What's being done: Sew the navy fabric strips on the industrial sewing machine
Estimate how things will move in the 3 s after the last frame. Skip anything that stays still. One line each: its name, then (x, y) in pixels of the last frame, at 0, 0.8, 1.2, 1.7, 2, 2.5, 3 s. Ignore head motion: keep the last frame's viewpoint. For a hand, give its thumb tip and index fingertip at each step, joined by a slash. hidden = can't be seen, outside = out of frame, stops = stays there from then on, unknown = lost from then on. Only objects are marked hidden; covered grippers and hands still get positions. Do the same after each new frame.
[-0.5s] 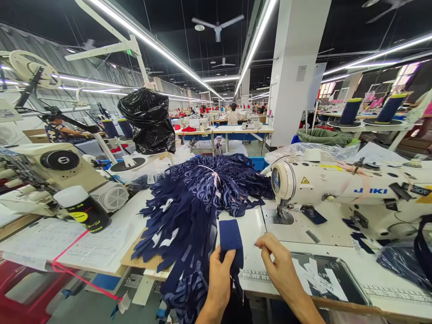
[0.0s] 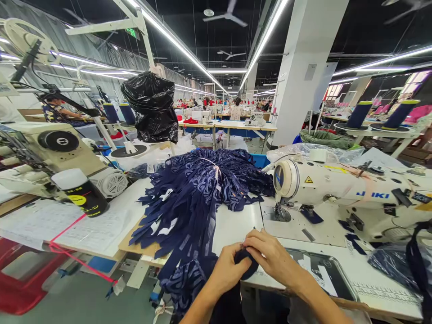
navy fabric tab: (248, 263) (248, 265) (251, 268) (250, 266) (253, 268) (248, 266) (299, 231)
left hand: (250, 259)/(256, 259) (249, 256)/(252, 264) (249, 256)/(250, 265) (250, 260)/(249, 268) (248, 263)/(245, 272) (248, 256)/(247, 267) (236, 243)/(236, 246)
right hand: (251, 246)/(243, 251) (257, 250)/(253, 256) (257, 252)/(254, 261) (261, 239)/(260, 250) (267, 234)/(266, 241) (251, 262)/(257, 266) (311, 238)/(313, 245)

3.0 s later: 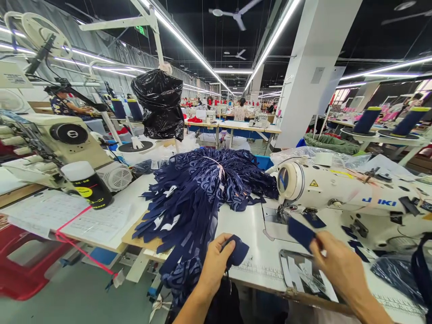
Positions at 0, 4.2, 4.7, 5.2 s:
navy lace garment: (185, 281) hidden hidden (209, 215)
navy fabric tab: (302, 234) outside outside outside
right hand: (314, 241)/(315, 248) outside outside unknown

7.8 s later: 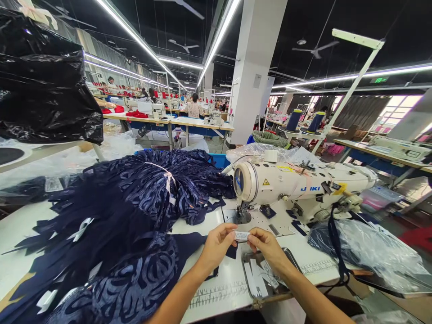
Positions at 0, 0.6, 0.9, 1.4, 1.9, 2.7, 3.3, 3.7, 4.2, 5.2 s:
white care label: (242, 236) (242, 236) (242, 245) (240, 243) (240, 246) (238, 245) (239, 240) (230, 229) (229, 231) (237, 231)
white care label: hidden hidden hidden hidden hidden hidden (252, 253) (267, 256) (258, 247) (257, 248)
left hand: (237, 234)/(238, 230) (238, 235)/(239, 232) (241, 243)/(242, 245) (237, 240)/(239, 245) (236, 240)/(241, 245) (238, 238)/(238, 244) (237, 238)/(236, 245) (227, 227)/(224, 232) (230, 228)/(226, 234) (236, 233)/(236, 235)
right hand: (248, 236)/(250, 245) (250, 236)/(249, 244) (248, 241)/(244, 249) (245, 239)/(242, 246) (239, 243)/(243, 249) (241, 242)/(245, 248) (246, 247)/(251, 252) (266, 248)/(270, 261) (256, 234)/(256, 240) (245, 227)/(246, 235)

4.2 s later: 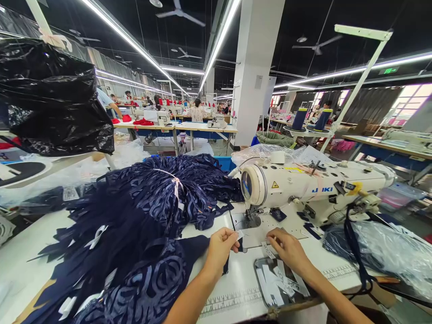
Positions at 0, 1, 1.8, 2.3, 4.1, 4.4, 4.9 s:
navy lace garment: (155, 281) (155, 281) (155, 281) (155, 281) outside outside (118, 296)
white care label: (240, 235) (248, 235) (247, 236) (248, 238) hidden hidden hidden
left hand: (241, 232)/(237, 239) (248, 238)/(246, 239) (239, 228)/(245, 242) (246, 238)/(244, 245) outside/(234, 315) unknown
right hand: (267, 238)/(267, 244) (256, 231)/(258, 239) (256, 232)/(258, 240) (253, 236)/(256, 243) (276, 248)/(260, 237) unknown

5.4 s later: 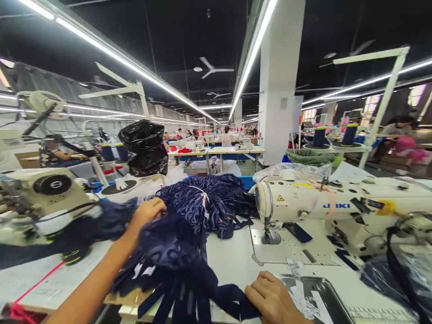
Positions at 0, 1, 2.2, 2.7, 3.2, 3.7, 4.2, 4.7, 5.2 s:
navy lace garment: (169, 245) (216, 237) (225, 229) (217, 232) stops
navy fabric tab: (298, 232) (298, 232) (297, 228) (277, 248) (279, 248) (281, 252) (281, 253) (278, 251) (276, 247)
left hand: (168, 208)/(176, 209) (277, 270)/(270, 271) (279, 246)/(279, 249) (276, 263)/(278, 258) (277, 261)/(277, 258) (277, 261)/(278, 257) (276, 260)/(277, 255) (276, 267)/(274, 244) (277, 265)/(273, 241)
right hand: (256, 293)/(249, 302) (289, 269)/(276, 264) (303, 236)/(300, 236) (281, 235)/(281, 240) (280, 240)/(277, 242) (286, 248)/(276, 244) (286, 249)/(274, 245) (288, 247)/(275, 243) (290, 243)/(273, 239)

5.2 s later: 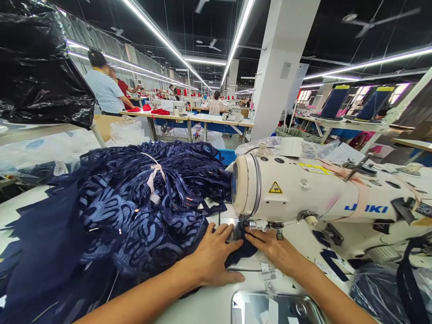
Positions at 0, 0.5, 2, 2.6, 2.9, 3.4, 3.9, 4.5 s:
navy lace garment: (158, 236) (159, 236) (164, 236) (166, 234) (166, 234) (159, 229) (148, 226) (158, 227)
navy fabric tab: (246, 246) (247, 244) (247, 238) (247, 238) (247, 238) (241, 242) (241, 237) (253, 233)
white care label: (269, 274) (269, 274) (269, 274) (269, 274) (269, 274) (269, 274) (269, 274) (270, 264)
left hand: (245, 284)/(245, 242) (248, 285)/(244, 240) (252, 269)/(243, 234) (251, 269)/(243, 234) unknown
right hand: (266, 244)/(245, 236) (270, 242)/(246, 233) (264, 236)/(245, 229) (262, 236)/(245, 228) (262, 235)/(246, 229) (254, 245)/(245, 235) (254, 244)/(246, 242) (265, 239)/(264, 242)

